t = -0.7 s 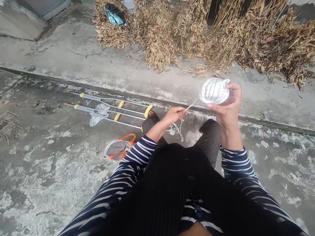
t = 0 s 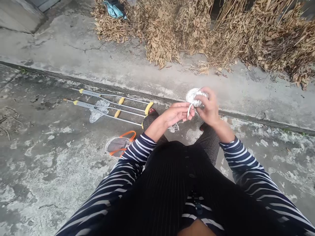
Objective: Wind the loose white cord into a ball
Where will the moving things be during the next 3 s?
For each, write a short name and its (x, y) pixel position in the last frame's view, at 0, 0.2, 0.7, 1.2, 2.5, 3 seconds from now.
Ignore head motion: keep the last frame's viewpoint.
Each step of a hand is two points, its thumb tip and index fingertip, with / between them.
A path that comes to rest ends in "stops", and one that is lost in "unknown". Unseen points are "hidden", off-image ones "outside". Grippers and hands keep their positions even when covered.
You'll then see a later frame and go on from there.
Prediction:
ball of white cord: (196, 98) (195, 101) (212, 81) (196, 106) (209, 82) (208, 81)
left hand: (193, 109)/(193, 110) (193, 107)/(194, 108) (190, 113)/(188, 117) (185, 91)/(183, 97) (190, 109)/(190, 113) (187, 100)/(187, 92)
right hand: (193, 107)/(194, 99) (189, 108)/(194, 100) (203, 91)/(208, 82) (197, 113)/(195, 107) (210, 88)/(212, 73) (209, 86)/(211, 69)

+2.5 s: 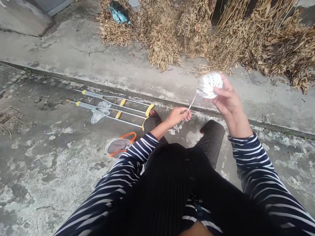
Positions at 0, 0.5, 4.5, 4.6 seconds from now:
ball of white cord: (210, 85) (209, 84) (249, 54) (248, 55)
left hand: (191, 112)/(190, 115) (188, 103)/(188, 95) (174, 94)/(173, 96) unknown
right hand: (211, 92)/(212, 77) (210, 90)/(212, 73) (250, 62)/(272, 38) (247, 64)/(265, 39)

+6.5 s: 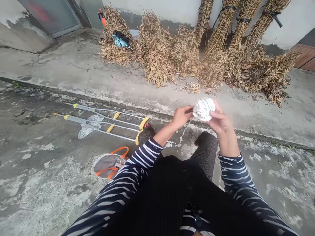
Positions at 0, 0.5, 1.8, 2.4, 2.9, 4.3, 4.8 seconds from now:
ball of white cord: (204, 109) (204, 122) (211, 112) (214, 116) (211, 117) (202, 102) (205, 93)
left hand: (196, 113)/(197, 111) (186, 113)/(189, 111) (188, 126)/(188, 126) (186, 124)/(184, 127) (187, 113)/(189, 112) (197, 118)/(196, 118) (192, 121)/(189, 125)
right hand: (207, 114)/(207, 101) (209, 129)/(206, 113) (213, 120)/(212, 103) (213, 130)/(215, 108) (210, 132)/(215, 110) (194, 111)/(202, 97) (195, 104)/(201, 87)

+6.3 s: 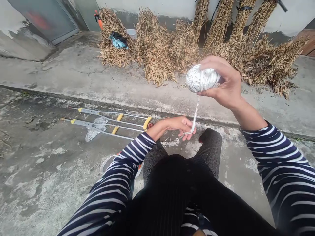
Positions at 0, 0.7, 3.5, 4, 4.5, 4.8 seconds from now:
ball of white cord: (202, 78) (188, 115) (279, 94) (269, 93) (280, 81) (251, 78)
left hand: (194, 133)/(193, 134) (184, 103)/(186, 106) (203, 90)/(207, 94) (190, 78)/(196, 76) (184, 104)/(186, 105) (200, 104)/(204, 104)
right hand: (194, 94)/(198, 72) (184, 125)/(182, 110) unknown

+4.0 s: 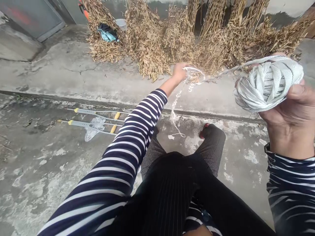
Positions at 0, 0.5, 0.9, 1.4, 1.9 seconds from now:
ball of white cord: (267, 84) (279, 70) (245, 68) (292, 41) (274, 53)
left hand: (184, 71)/(190, 69) (179, 100)/(182, 100) (195, 98)/(200, 99) (182, 120)/(183, 120) (175, 100)/(177, 100)
right hand: (276, 86)/(275, 57) (292, 66)/(312, 11) (254, 69)/(249, 45) (309, 35)/(314, 21) (286, 42)/(298, 17)

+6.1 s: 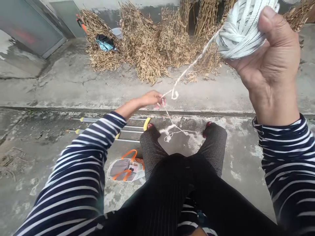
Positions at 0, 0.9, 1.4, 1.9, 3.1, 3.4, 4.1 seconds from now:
ball of white cord: (245, 28) (218, 62) (204, 78) (261, 35) (252, 49) (242, 54) (208, 83)
left hand: (164, 103)/(165, 103) (169, 128)/(170, 126) (188, 103)/(188, 102) (178, 115)/(179, 116) (205, 87)/(207, 90) (181, 133)/(181, 134) (188, 102)/(188, 105)
right hand: (253, 19)/(261, 3) (224, 54)/(224, 44) (204, 73)/(205, 66) (274, 13)/(278, 2) (262, 40)/(274, 23) (252, 45)/(267, 24) (213, 78)/(213, 70)

